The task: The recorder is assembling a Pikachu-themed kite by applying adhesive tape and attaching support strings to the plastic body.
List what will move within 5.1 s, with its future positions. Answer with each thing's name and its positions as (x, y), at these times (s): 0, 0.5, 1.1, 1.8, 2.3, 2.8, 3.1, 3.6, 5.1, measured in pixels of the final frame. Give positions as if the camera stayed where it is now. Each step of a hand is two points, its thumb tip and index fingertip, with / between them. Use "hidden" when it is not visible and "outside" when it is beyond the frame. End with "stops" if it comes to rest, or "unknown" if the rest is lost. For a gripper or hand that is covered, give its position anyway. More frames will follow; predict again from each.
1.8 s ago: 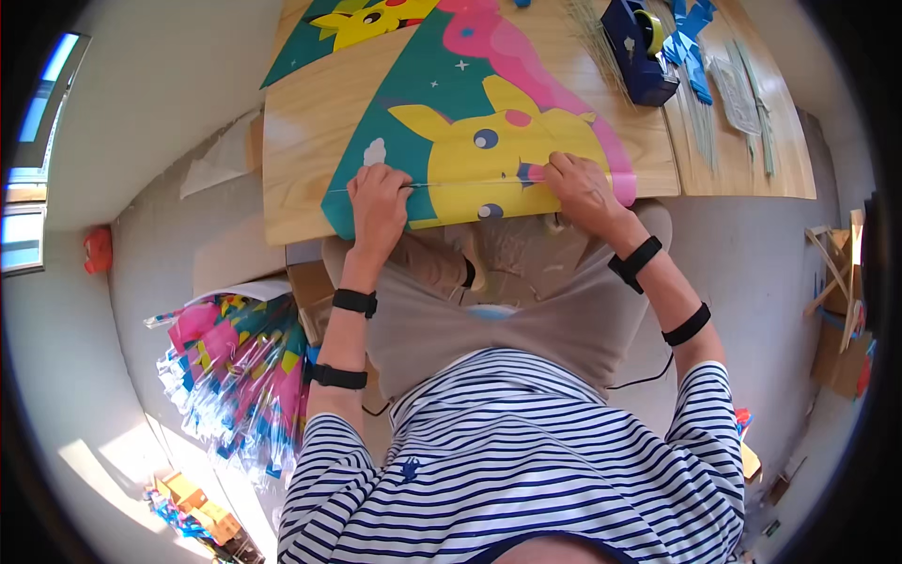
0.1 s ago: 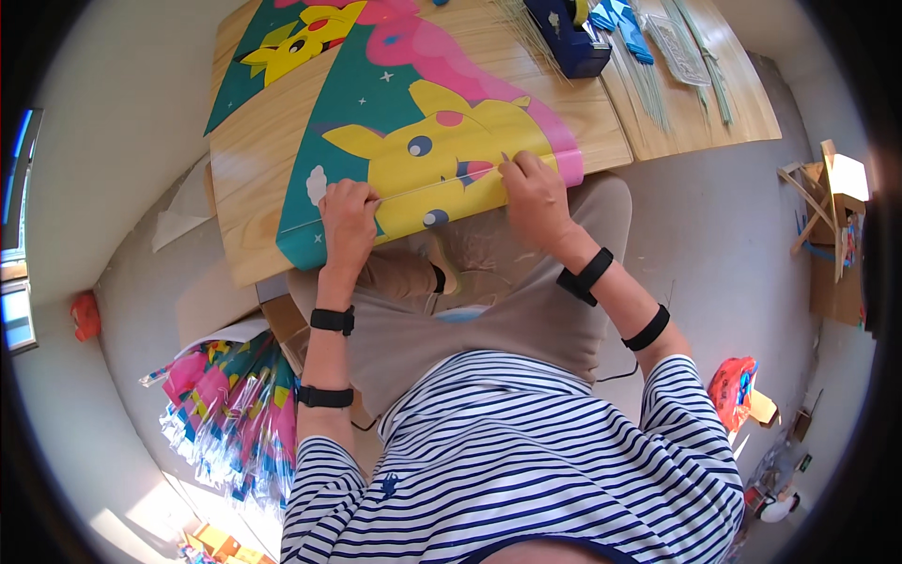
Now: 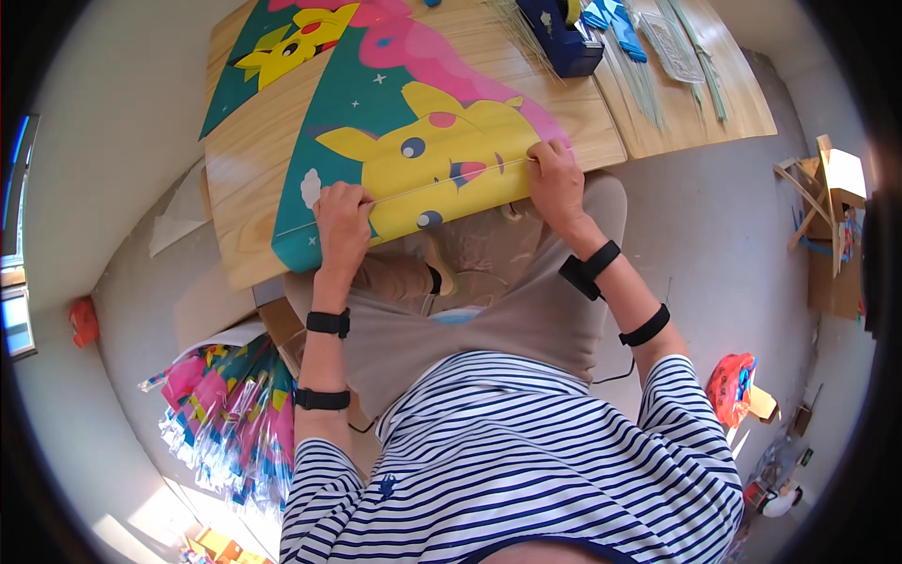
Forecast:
right hand: (532, 163)/(530, 156) (526, 156)/(526, 153) (521, 159)/(521, 157) (548, 154)/(547, 152) (599, 136)/(602, 136) (466, 221)/(455, 199) (531, 219)/(536, 202) (528, 192)/(529, 182) (455, 211)/(463, 197)

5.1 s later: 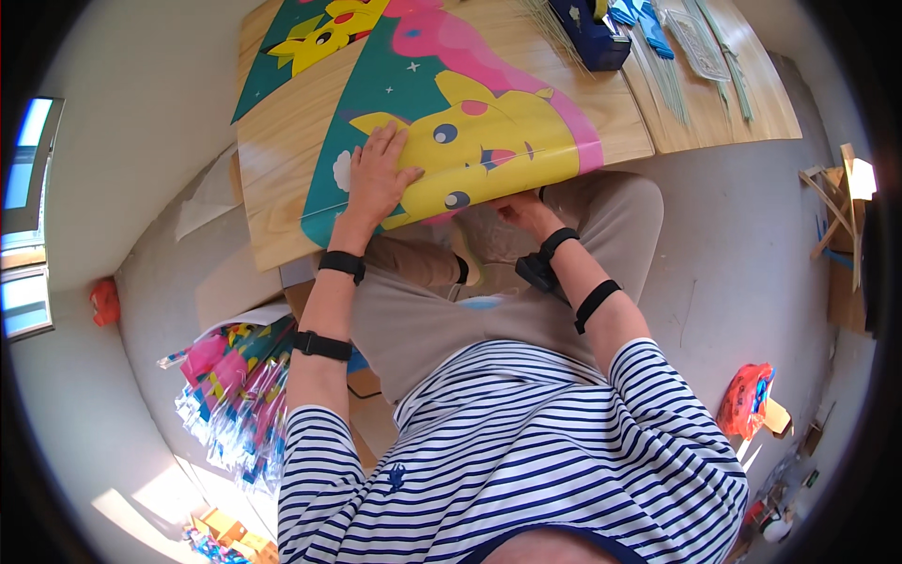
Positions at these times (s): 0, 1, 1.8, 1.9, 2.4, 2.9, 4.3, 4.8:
left hand: (416, 173)/(403, 134) (429, 182)/(403, 136) (430, 183)/(402, 137) (430, 182)/(402, 136) (429, 181)/(401, 136) (401, 177)/(380, 141) (389, 225)/(371, 200) (391, 226)/(371, 200)
right hand: (484, 200)/(493, 187) (526, 240)/(520, 235) (524, 194)/(524, 166) (523, 196)/(524, 165) (518, 198)/(523, 162) (509, 204)/(518, 160) (521, 198)/(521, 158) (520, 197)/(519, 159)

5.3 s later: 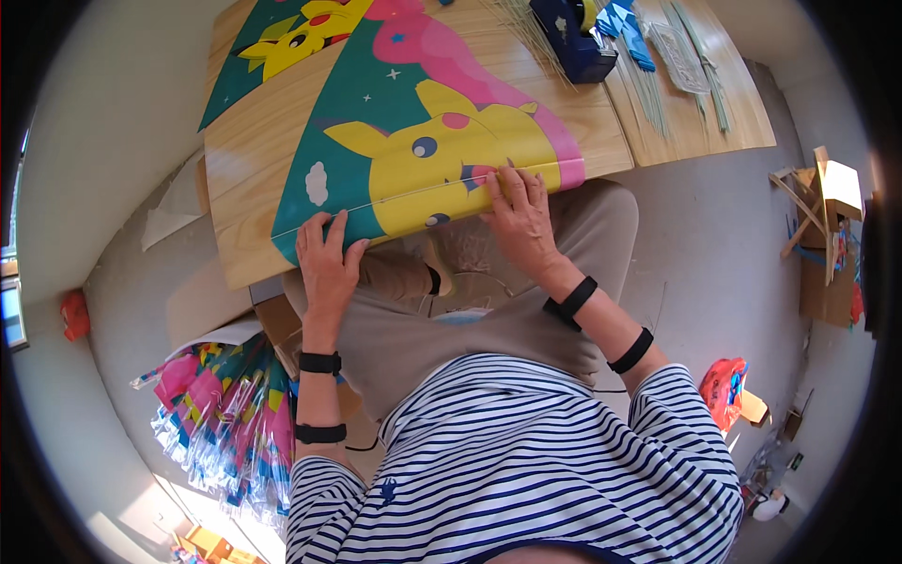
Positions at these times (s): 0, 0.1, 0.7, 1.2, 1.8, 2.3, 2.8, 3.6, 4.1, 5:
left hand: (363, 243)/(344, 215) (363, 242)/(344, 215) (348, 235)/(341, 215) (345, 212)/(344, 212) (343, 212)/(343, 211) (359, 212)/(358, 207) (380, 201)/(381, 199) (374, 204)/(373, 203) stops

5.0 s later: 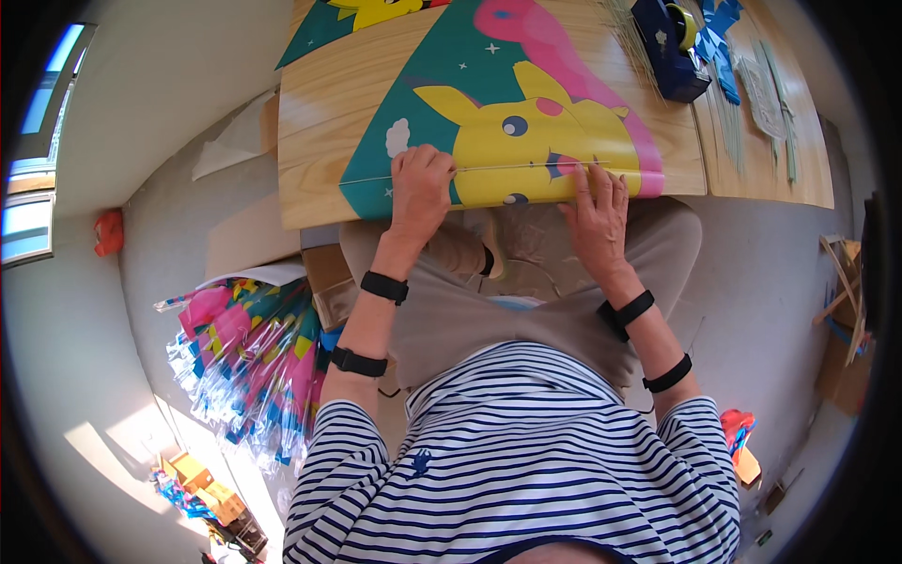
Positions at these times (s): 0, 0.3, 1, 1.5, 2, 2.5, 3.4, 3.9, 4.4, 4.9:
thin pale kite rod: hidden hidden hidden hidden hidden (713, 116) (599, 128) (553, 158) (390, 215) (392, 223)
left hand: (451, 170)/(453, 170) (447, 171)/(446, 171) (433, 181)/(433, 177) (433, 216)/(432, 212) (437, 218)/(436, 213) (441, 222)/(440, 219) (590, 138)/(594, 129) (524, 124)/(524, 125) (362, 198)/(362, 198) (366, 208)/(366, 210)
right hand: (568, 207)/(580, 165) (582, 199)/(594, 162) (636, 172)/(635, 158) (694, 152)/(697, 147) (709, 158)/(708, 157) (709, 150)/(707, 149) (656, 295)/(650, 295) (651, 255)/(643, 255) (705, 70)/(704, 67) (693, 61)/(693, 64)

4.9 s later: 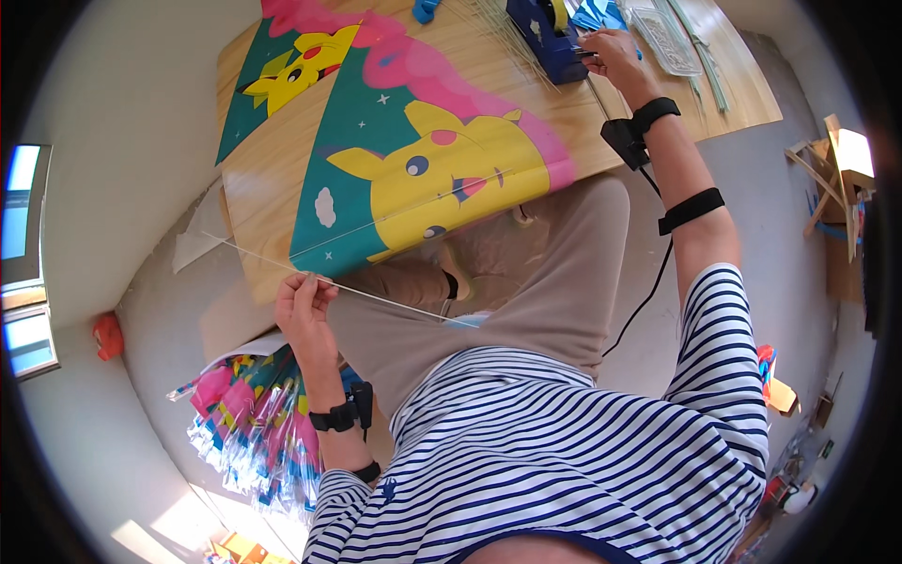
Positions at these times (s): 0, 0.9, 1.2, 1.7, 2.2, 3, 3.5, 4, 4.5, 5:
thin pale kite rod: (333, 283) (410, 226) (579, 180) (600, 170) (573, 88) (615, 204) (613, 194) (576, 95) (601, 198) (612, 200)
strip of clear adhesive tape: (579, 51) (620, 99) (649, 178) (656, 211) (655, 203) (645, 216) (637, 204) (645, 210) (642, 225) (636, 220)
left hand: (308, 276)/(309, 278) (378, 207)/(379, 209) (561, 152)/(560, 153) (586, 132)/(586, 131) (556, 63)/(553, 59) (600, 166)/(601, 170) (605, 172)/(605, 173) (556, 63)/(554, 58) (583, 152)/(585, 152) (601, 170)/(600, 168)
right hand: (578, 36)/(581, 39) (646, 133)/(641, 137) (687, 297)/(683, 303) (677, 301)/(673, 308) (690, 320)/(689, 325) (664, 333)/(663, 332) (663, 333)/(664, 332) (676, 337)/(677, 337) (666, 341)/(665, 339) (664, 344)/(664, 342)

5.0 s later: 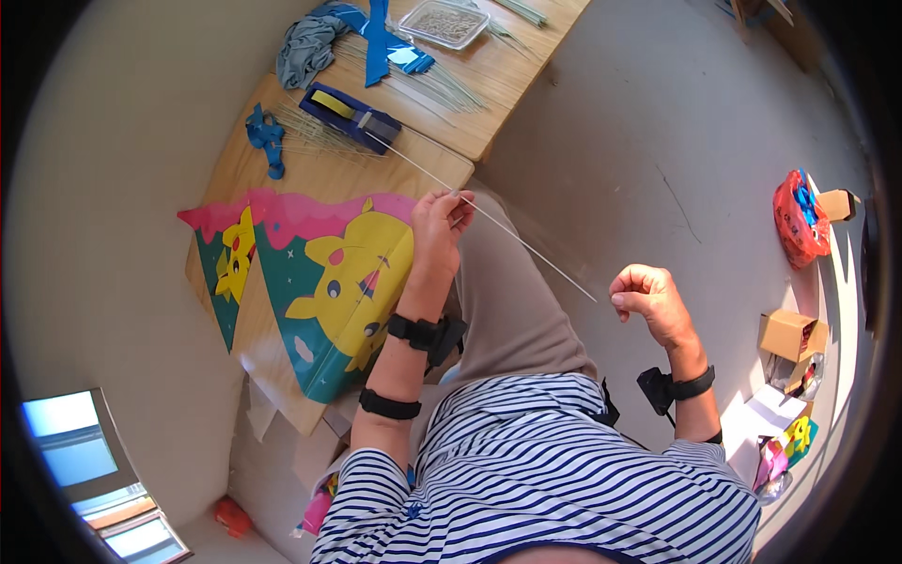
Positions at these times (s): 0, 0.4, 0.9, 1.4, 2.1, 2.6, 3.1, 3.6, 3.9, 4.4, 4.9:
thin pale kite rod: (478, 210) (404, 171) (404, 103) (448, 103) (448, 103) (448, 103) (448, 103) (448, 103) hidden hidden hidden
strip of clear adhesive tape: (505, 211) (506, 207) (509, 215) (504, 208) (497, 199) (506, 200) (442, 253) (325, 372) (306, 388) (313, 361) (321, 341)
left hand: (452, 194)/(452, 192) (380, 159)/(381, 159) (358, 110)/(354, 112) (377, 131)/(378, 136) (382, 126)/(385, 128) (394, 120)/(385, 122) (266, 248)/(263, 247) (234, 447)/(225, 443) (249, 467)/(244, 464) (266, 433)/(262, 433) (280, 404)/(273, 401)

